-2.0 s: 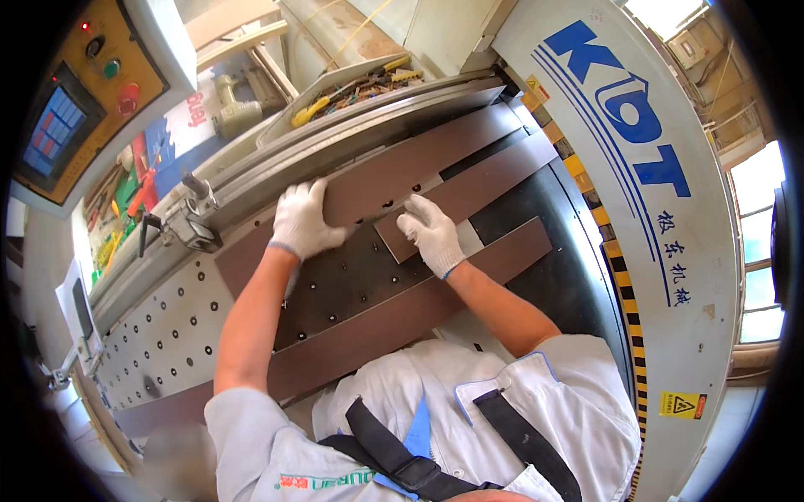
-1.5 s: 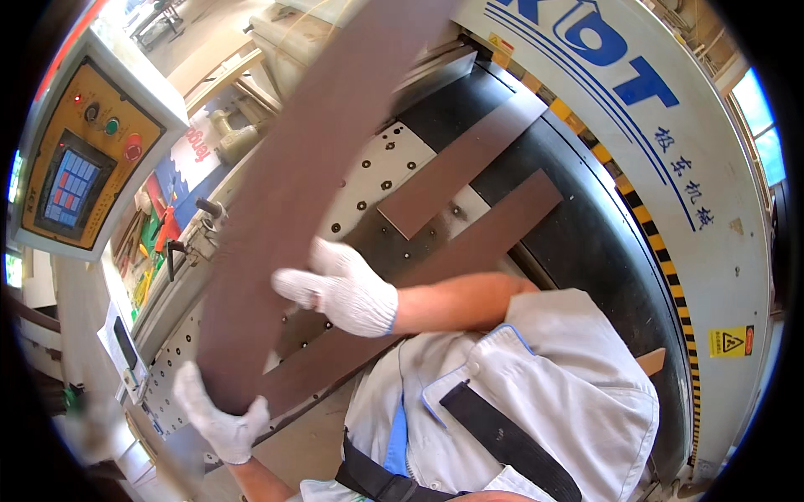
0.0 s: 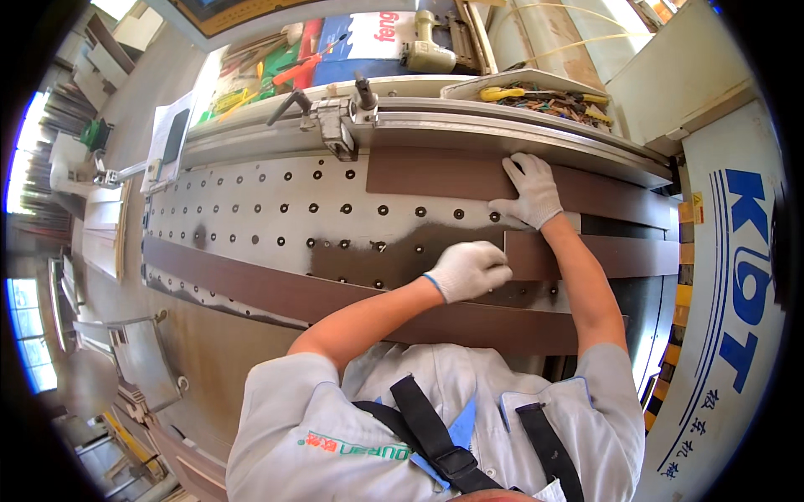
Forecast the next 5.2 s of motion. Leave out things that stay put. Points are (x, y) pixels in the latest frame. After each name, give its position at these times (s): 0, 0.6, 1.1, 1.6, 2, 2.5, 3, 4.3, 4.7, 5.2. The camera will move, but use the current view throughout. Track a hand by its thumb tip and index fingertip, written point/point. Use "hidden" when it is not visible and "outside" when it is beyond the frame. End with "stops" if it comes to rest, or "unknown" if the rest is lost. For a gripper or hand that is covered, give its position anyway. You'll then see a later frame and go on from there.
brown wooden board: (609, 256) (578, 253) (543, 246) (539, 245) (535, 244) (494, 231) (478, 249) (486, 253) (505, 246) (500, 228)
left hand: (507, 278)/(499, 263) (470, 272)/(477, 231) (415, 244)/(414, 204) (431, 194)/(427, 176) (437, 200)/(428, 181) (439, 266)/(439, 233) (405, 230)/(396, 212) (424, 161)/(417, 161) (447, 273)/(457, 232) (463, 254)/(468, 218)
right hand: (496, 207)/(509, 163) (460, 196)/(471, 166) (424, 193)/(435, 171) (504, 198)/(523, 176) (512, 276)/(520, 222) (478, 258)/(489, 210) (473, 273)/(487, 224) (503, 205)/(503, 205) (686, 216)/(674, 192) (552, 243)/(587, 234)

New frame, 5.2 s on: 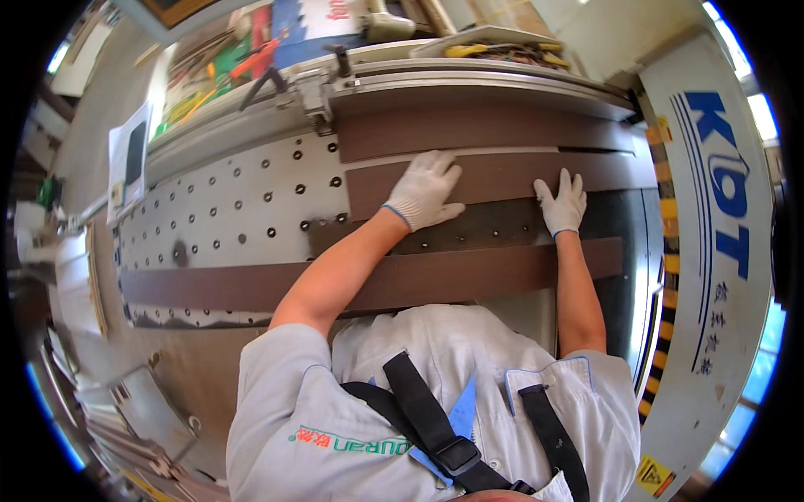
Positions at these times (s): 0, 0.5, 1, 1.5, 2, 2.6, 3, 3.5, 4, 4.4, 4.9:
brown wooden board: (484, 178) (479, 175) (479, 174) (479, 174) (495, 172) (480, 174) (479, 172) (492, 171) (487, 181) (450, 186) (450, 185)
left hand: (459, 206)/(457, 170) (456, 200)/(453, 165) (456, 200)/(452, 164) (454, 201)/(451, 164) (375, 213)/(361, 168) (376, 213)/(350, 175) (381, 212)/(350, 168) (369, 210)/(343, 168) (361, 225)/(346, 175) (280, 236)/(268, 188) (259, 241)/(247, 193)
right hand: (536, 183)/(566, 170) (535, 176)/(567, 164) (534, 177)/(566, 164) (533, 177)/(565, 164) (524, 178)/(559, 167) (531, 177)/(561, 164) (536, 175)/(564, 163) (523, 176)/(557, 162) (524, 192)/(563, 174) (484, 213)/(510, 179) (472, 211)/(498, 167)

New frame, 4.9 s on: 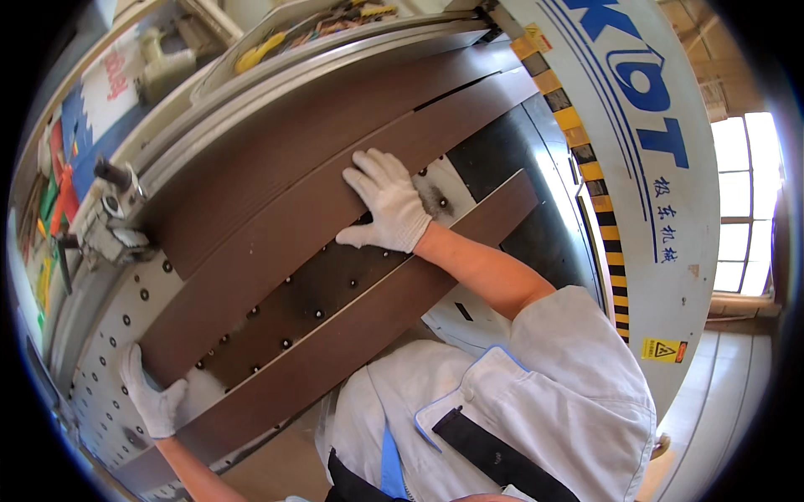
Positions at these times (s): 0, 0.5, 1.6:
brown wooden board: (308, 220) (317, 197) (336, 169)
left hand: (176, 384)/(134, 347) (166, 388)/(124, 351) (213, 327)/(183, 294)
right hand: (346, 236)/(352, 172) (319, 244)/(325, 178) (316, 242)/(316, 164)

